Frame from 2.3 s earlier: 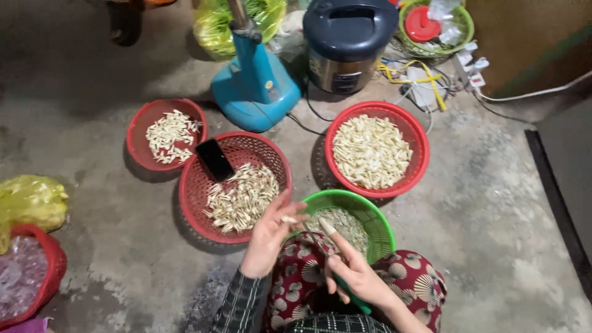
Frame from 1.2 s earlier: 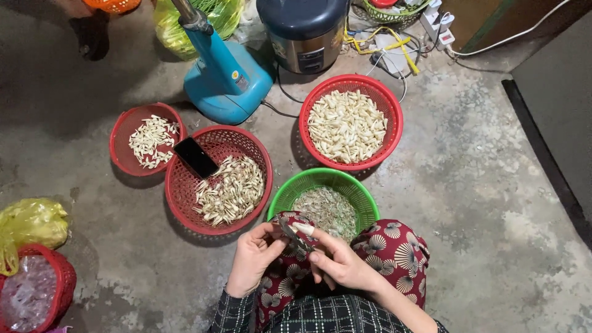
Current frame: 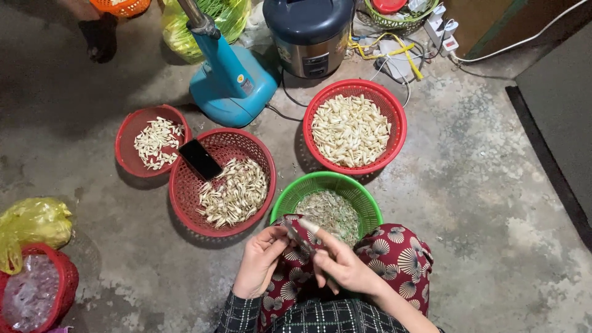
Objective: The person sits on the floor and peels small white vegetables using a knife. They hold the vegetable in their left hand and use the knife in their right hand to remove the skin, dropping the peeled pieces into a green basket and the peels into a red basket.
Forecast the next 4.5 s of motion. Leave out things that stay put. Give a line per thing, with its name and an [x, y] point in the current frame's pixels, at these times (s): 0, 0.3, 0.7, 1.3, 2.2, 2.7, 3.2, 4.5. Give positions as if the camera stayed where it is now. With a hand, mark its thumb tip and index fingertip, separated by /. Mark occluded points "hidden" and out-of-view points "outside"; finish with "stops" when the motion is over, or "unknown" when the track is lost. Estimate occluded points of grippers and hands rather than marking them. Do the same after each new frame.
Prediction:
green-handled knife: [314, 256] [312, 253] [313, 257] [311, 252] [333, 257] [326, 262] [314, 253] [339, 253]
small white vegetable bulb: [292, 233] [298, 231] [296, 233] [304, 224] [301, 227] [296, 231] [303, 226] [301, 225]
right hand: [315, 254]/[304, 219] [315, 257]/[299, 229] [314, 254]/[306, 215] [310, 254]/[314, 206] [326, 236]/[317, 206] [321, 242]/[307, 216] [313, 249]/[308, 211] [335, 229]/[326, 203]

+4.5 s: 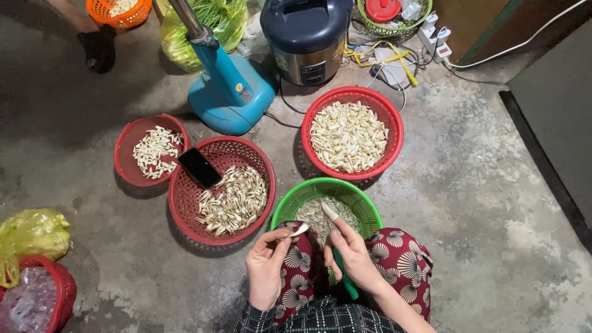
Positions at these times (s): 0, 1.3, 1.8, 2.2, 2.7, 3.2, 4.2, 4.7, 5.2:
green-handled knife: [337, 256] [311, 257] [330, 254] [312, 259] [308, 259] [327, 249] [311, 252] [322, 266] [310, 258]
right hand: [332, 233]/[324, 207] [314, 259]/[307, 218] [327, 239]/[318, 215] [312, 256]/[313, 211] [313, 261]/[306, 219] [324, 243]/[316, 215] [313, 253]/[301, 223] [318, 250]/[305, 218] [311, 256]/[307, 218]

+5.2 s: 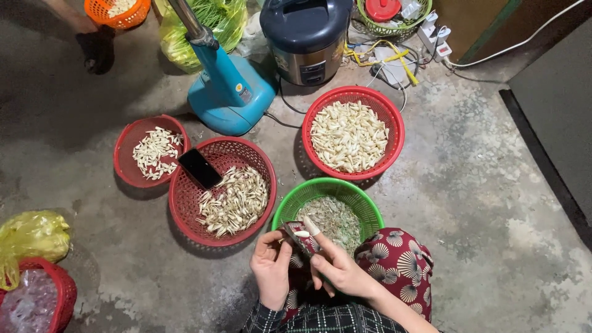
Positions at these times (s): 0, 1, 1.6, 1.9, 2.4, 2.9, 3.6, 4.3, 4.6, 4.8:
green-handled knife: [311, 258] [321, 260] [322, 253] [325, 245] [380, 240] [361, 248] [318, 249] [330, 266] [324, 273] [297, 261]
small white vegetable bulb: [301, 234] [294, 234] [302, 237] [314, 234] hidden hidden hidden hidden hidden hidden
small white vegetable bulb with yellowish stem: hidden hidden hidden hidden hidden hidden [255, 198] [272, 221] [266, 217] [278, 226]
left hand: [291, 247]/[282, 235] [293, 242]/[288, 235] [300, 236]/[300, 220] [307, 233]/[309, 227] [351, 213]/[350, 213] [232, 193]/[234, 184] [248, 195]/[253, 184] [272, 227]/[275, 211] [256, 222]/[268, 209] [272, 232]/[282, 217]
right hand: [312, 257]/[307, 218] [317, 249]/[305, 226] [321, 253]/[317, 214] [330, 248]/[322, 217] [386, 224]/[388, 207] [363, 226]/[362, 203] [308, 242]/[303, 199] [322, 245]/[311, 217] [314, 253]/[304, 222] [299, 265]/[289, 228]

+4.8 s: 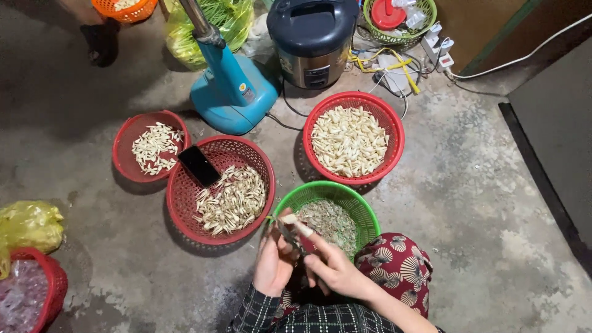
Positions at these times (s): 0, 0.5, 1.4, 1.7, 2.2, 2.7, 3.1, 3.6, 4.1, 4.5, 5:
green-handled knife: [304, 253] [315, 249] [327, 254] [327, 255] [318, 252] [314, 250] [336, 256] [312, 251] [326, 257] [313, 248] [312, 248]
small white vegetable bulb with yellowish stem: [286, 219] [282, 227] [297, 238] [290, 227] [287, 226] [294, 229] [303, 230] [305, 225] [308, 227] [300, 228] [300, 229]
left hand: [280, 225]/[290, 211] [288, 237]/[288, 232] [299, 246]/[302, 232] [284, 234]/[291, 224] [286, 236]/[289, 227] [296, 244]/[297, 229] [297, 237]/[294, 225] [289, 236]/[293, 227] [294, 238]/[293, 230] [294, 238]/[295, 226] [296, 241]/[296, 233]
right hand: [307, 257]/[298, 221] [316, 249]/[307, 219] [323, 239]/[312, 219] [323, 243]/[314, 216] [320, 250]/[308, 218] [317, 253]/[302, 225] [332, 233]/[320, 208] [315, 254]/[319, 209] [322, 247]/[320, 209] [317, 253]/[303, 225] [316, 253]/[303, 226]

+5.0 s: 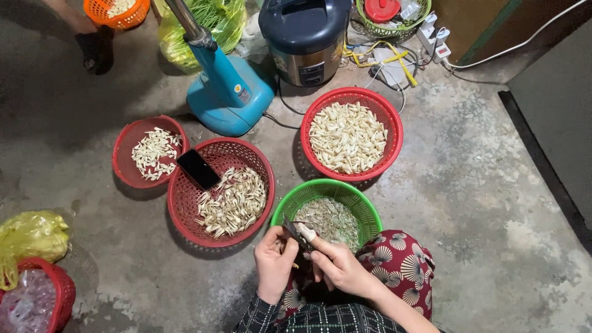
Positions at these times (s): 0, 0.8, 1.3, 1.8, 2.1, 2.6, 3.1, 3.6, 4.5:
green-handled knife: [311, 250] [322, 262] [327, 263] [337, 255] [315, 257] [317, 257] [315, 250] [318, 257] [326, 262]
left hand: [295, 243]/[294, 235] [294, 240]/[291, 231] [292, 242]/[290, 232] [290, 242]/[289, 231] [291, 244]/[286, 232] [294, 243]/[291, 235] [294, 242]/[291, 234] [287, 239]/[284, 229] [282, 236]/[279, 230]
right hand: [315, 254]/[301, 228] [318, 250]/[311, 215] [322, 245]/[309, 219] [331, 236]/[322, 210] [314, 254]/[313, 212] [315, 252]/[315, 210] [315, 252]/[302, 227] [314, 252]/[316, 210] [322, 248]/[308, 220]

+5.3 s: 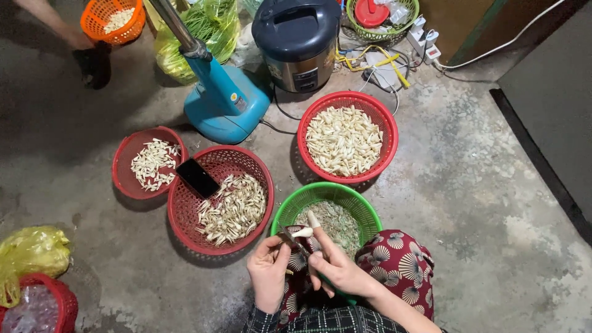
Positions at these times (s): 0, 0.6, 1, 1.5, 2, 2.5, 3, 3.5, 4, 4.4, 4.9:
green-handled knife: [311, 258] [314, 255] [321, 264] [316, 261] [326, 264] [327, 263] [324, 266] [316, 253] [322, 261] [315, 258] [317, 250]
small white vegetable bulb with yellowish stem: [302, 233] [297, 235] [300, 231] [299, 231] [295, 230] [288, 231] [286, 228] [285, 236] [287, 233] [289, 232] [312, 230]
left hand: [288, 249]/[284, 238] [292, 248]/[289, 239] [287, 246]/[282, 234] [288, 248]/[282, 235] [285, 245]/[281, 235] [278, 242]/[271, 233] [278, 237]/[277, 229] [280, 240]/[281, 235] [283, 241]/[281, 232] [285, 240]/[281, 229] [301, 244]/[300, 240]
right hand: [308, 256]/[310, 214] [314, 254]/[299, 226] [315, 251]/[308, 213] [313, 254]/[307, 216] [319, 249]/[311, 214] [319, 248]/[313, 211] [320, 251]/[307, 217] [315, 249]/[302, 225] [315, 247]/[300, 225] [312, 253]/[298, 225] [321, 254]/[312, 228]

